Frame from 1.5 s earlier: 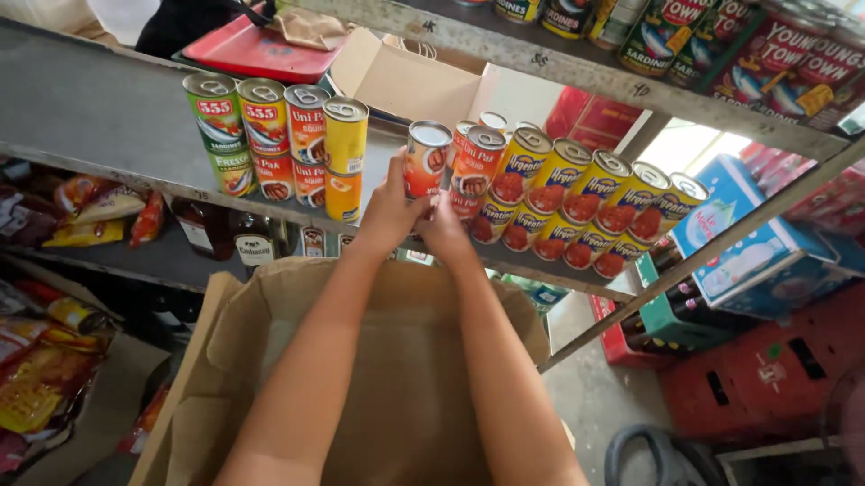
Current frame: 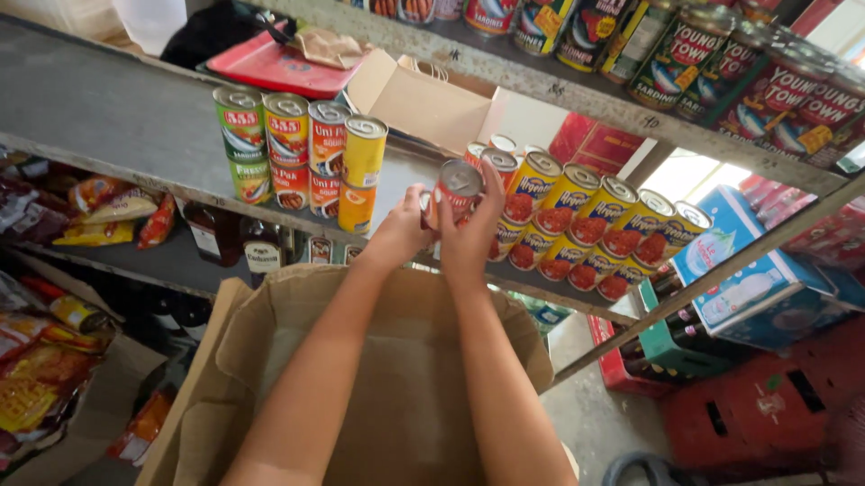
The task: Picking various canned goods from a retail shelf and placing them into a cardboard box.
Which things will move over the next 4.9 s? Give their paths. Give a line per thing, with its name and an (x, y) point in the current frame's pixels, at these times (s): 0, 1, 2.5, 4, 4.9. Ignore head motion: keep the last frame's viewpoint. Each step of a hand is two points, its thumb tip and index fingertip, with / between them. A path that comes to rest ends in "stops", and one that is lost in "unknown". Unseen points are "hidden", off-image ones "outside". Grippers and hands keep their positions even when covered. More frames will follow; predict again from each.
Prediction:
orange Uni Pak squid can: (457, 192) (443, 173) (572, 136) (405, 373) (397, 393)
yellow Argentina meat can: (431, 216) (426, 233) (473, 197) (347, 381) (368, 388)
left hand: (440, 230)/(417, 182) (432, 208)/(417, 191) (491, 207)/(481, 133) (350, 373)/(364, 343) outside
right hand: (442, 198)/(489, 162) (426, 197)/(437, 194) (545, 154)/(631, 105) (410, 387)/(412, 341) outside

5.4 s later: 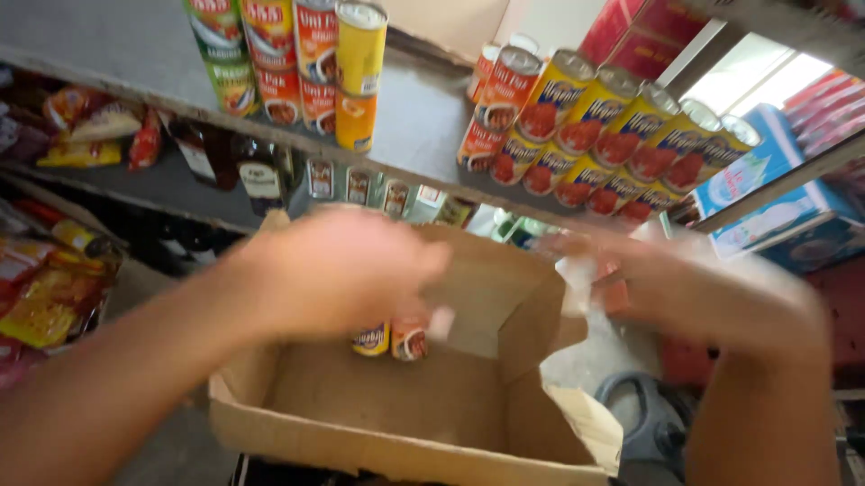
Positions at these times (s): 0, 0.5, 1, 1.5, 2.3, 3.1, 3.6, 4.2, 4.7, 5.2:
yellow Argentina meat can: (370, 336) (370, 336) (370, 336) (370, 336) (370, 336) (370, 336) (367, 317) (363, 334) (328, 274) (328, 274)
orange Uni Pak squid can: (507, 88) (507, 88) (519, 73) (516, 73) (531, 84) (477, 307) (443, 332) (445, 342) stops
left hand: (420, 322)/(401, 281) (551, 12)/outside (485, 117)/(517, 43) (488, 106)/(516, 47) (509, 102)/(525, 75) (400, 294)/(429, 231) (374, 326)/(382, 286) (389, 324)/(411, 276) (393, 319)/(408, 290) (395, 355)/(409, 312)
right hand: (603, 284)/(580, 281) (597, 55)/(599, 43) (528, 99)/(548, 47) (526, 107)/(541, 55) (519, 91)/(551, 79) (456, 293)/(446, 241) (438, 348)/(446, 312) (443, 339)/(446, 300) (448, 347)/(453, 309) (445, 352)/(447, 307)

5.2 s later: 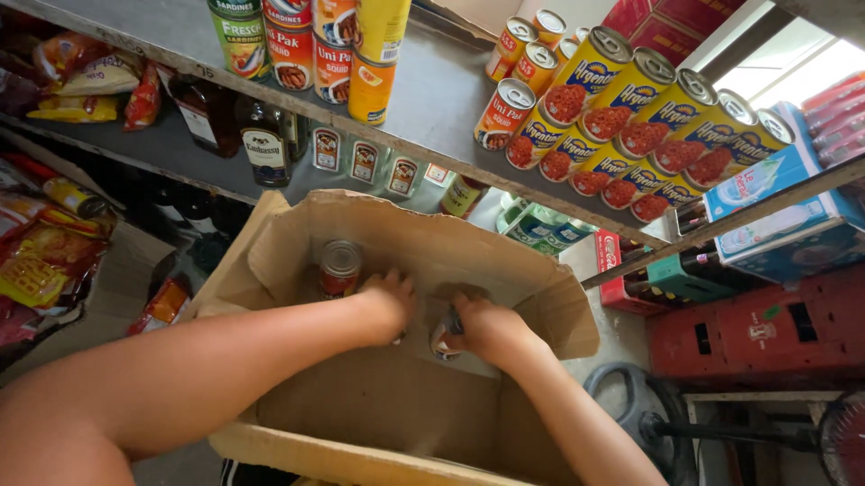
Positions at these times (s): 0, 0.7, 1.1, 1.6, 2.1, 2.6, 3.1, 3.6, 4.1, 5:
orange Uni Pak squid can: hidden (379, 335) (375, 357) (370, 336) (366, 314) (361, 291) stops
orange Uni Pak squid can: (446, 336) (448, 335) (449, 335) (448, 327) (416, 290) (422, 300) (422, 300) (422, 300) (422, 300) (409, 311)
yellow Argentina meat can: (584, 77) (584, 77) (584, 77) (584, 77) (584, 77) (584, 77) (584, 77) (604, 77) (610, 113) (451, 307)
left hand: (393, 345)/(410, 302) (388, 332)/(405, 280) (392, 357)/(404, 328) (385, 298)/(403, 285) (384, 284)/(389, 276) (437, 269)/(443, 237) (580, 109)/(638, 37) (600, 103)/(638, 40) (610, 137)/(644, 69) (413, 314)/(440, 268)
right hand: (446, 348)/(451, 302) (448, 346)/(450, 298) (448, 348)/(456, 303) (447, 340)/(449, 288) (432, 289)/(428, 256) (480, 269)/(485, 245) (655, 125)/(682, 72) (627, 116)/(653, 65) (595, 150)/(644, 93) (453, 326)/(469, 268)

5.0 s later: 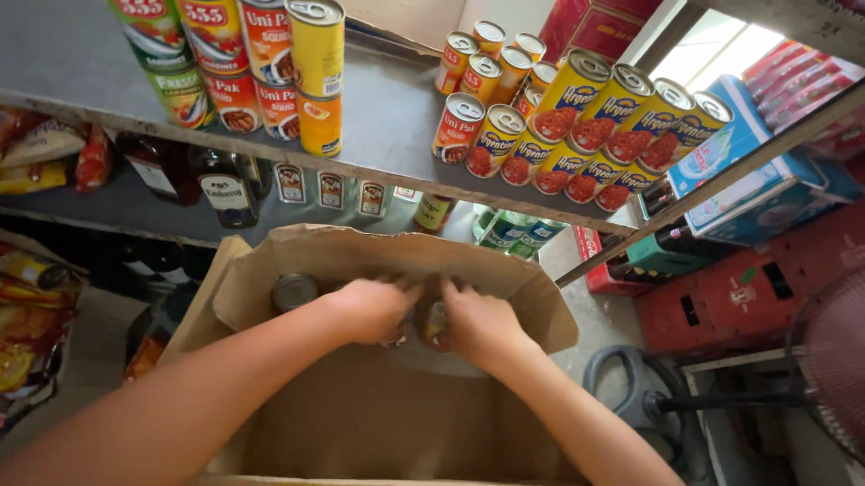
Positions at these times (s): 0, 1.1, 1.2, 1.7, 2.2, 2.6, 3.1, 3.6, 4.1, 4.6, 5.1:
orange Uni Pak squid can: (395, 333) (381, 317) stops
yellow Argentina meat can: (437, 321) (412, 319) (415, 320) (418, 314) (418, 314) (418, 314) (418, 314) (418, 314) (430, 321) (426, 328) (424, 325)
yellow Argentina meat can: (493, 142) (493, 142) (493, 142) (493, 142) (500, 140) (501, 141) (508, 167) (529, 217) (519, 261) (472, 312) (459, 311)
left hand: (399, 335)/(419, 285) (394, 294)/(395, 275) (408, 262)/(408, 243) (462, 191)/(473, 143) (474, 176)/(502, 116) (480, 165)/(500, 119) (477, 182)/(507, 158) (491, 257)/(496, 202) (437, 314)/(448, 289) (429, 316)/(445, 305) (429, 304)/(435, 300)
right hand: (440, 341)/(447, 281) (427, 321)/(427, 281) (421, 310)/(422, 281) (512, 188)/(532, 120) (503, 187)/(517, 126) (508, 183)/(517, 136) (500, 187)/(518, 164) (518, 229)/(553, 181) (513, 276)/(541, 220) (473, 319)/(485, 277) (466, 321)/(470, 284)

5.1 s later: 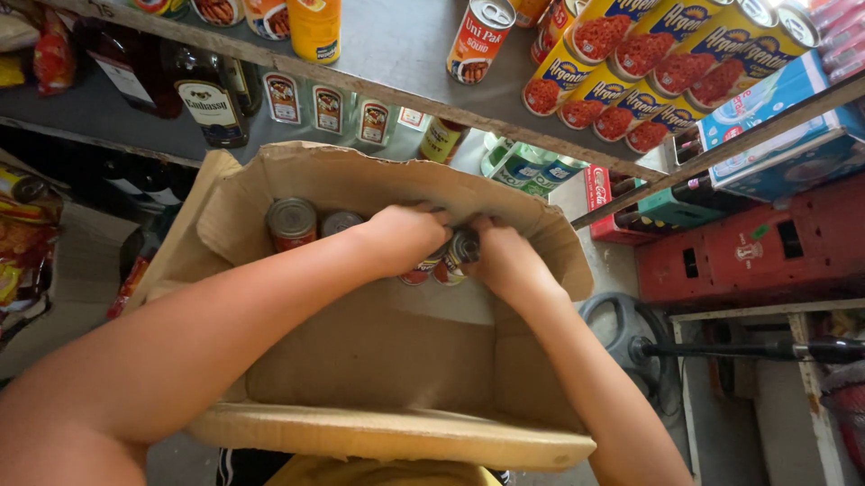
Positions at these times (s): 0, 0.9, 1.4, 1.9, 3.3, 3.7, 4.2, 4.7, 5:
orange Uni Pak squid can: (480, 40) (484, 49) (484, 46) (497, 75) (504, 253) (493, 257) (492, 265) stops
yellow Argentina meat can: (611, 20) (611, 20) (611, 20) (611, 20) (611, 20) (611, 20) (611, 20) (632, 24) (636, 19)
left hand: (427, 246)/(434, 242) (460, 92)/(474, 54) (461, 77)/(487, 21) (473, 77)/(493, 58) (444, 264)/(461, 253) (445, 264)/(460, 254) (447, 254)/(460, 241) (592, 61)/outside (607, 39)/outside
right hand: (465, 266)/(472, 228) (526, 124)/(538, 68) (499, 99)/(509, 38) (496, 97)/(520, 70) (518, 274)/(531, 238) (522, 258)/(518, 236) (508, 243)/(512, 221) (678, 62)/(725, 1) (667, 40)/outside

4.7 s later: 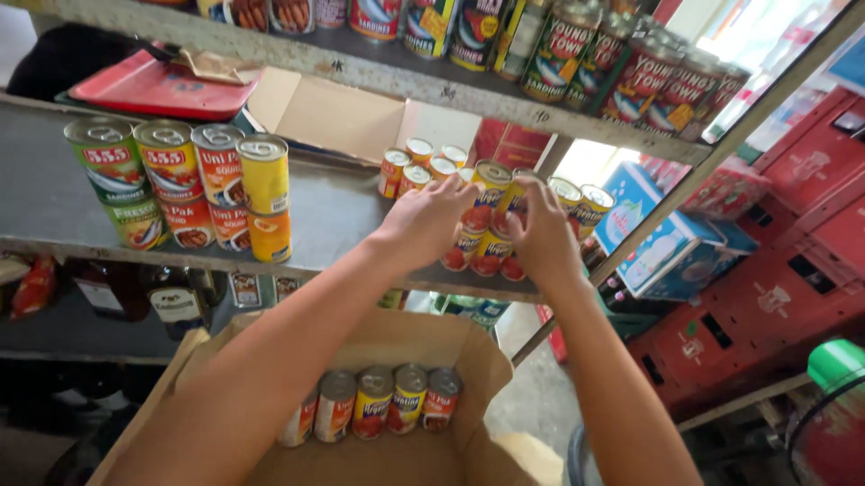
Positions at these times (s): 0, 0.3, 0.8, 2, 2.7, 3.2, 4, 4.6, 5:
yellow Argentina meat can: (484, 197) (487, 193) (489, 189) (285, 387) (249, 435) (210, 448) stops
plain yellow can with barcode: (265, 174) (265, 174) (265, 174) hidden hidden hidden (265, 175) (272, 178) (363, 235)
left hand: (456, 227)/(475, 186) (465, 211)/(485, 168) (472, 214)/(481, 178) (286, 412)/(299, 345) (235, 456)/(253, 407) (298, 353)/(306, 301) (236, 192)/(225, 152) (254, 199)/(234, 170) (355, 226)/(311, 162)
right hand: (511, 217)/(522, 181) (501, 206)/(509, 171) (497, 215)/(500, 197) (329, 383)/(330, 340) (350, 432)/(338, 406) (353, 357)/(346, 328) (276, 193)/(251, 147) (266, 195)/(278, 173) (342, 217)/(351, 178)

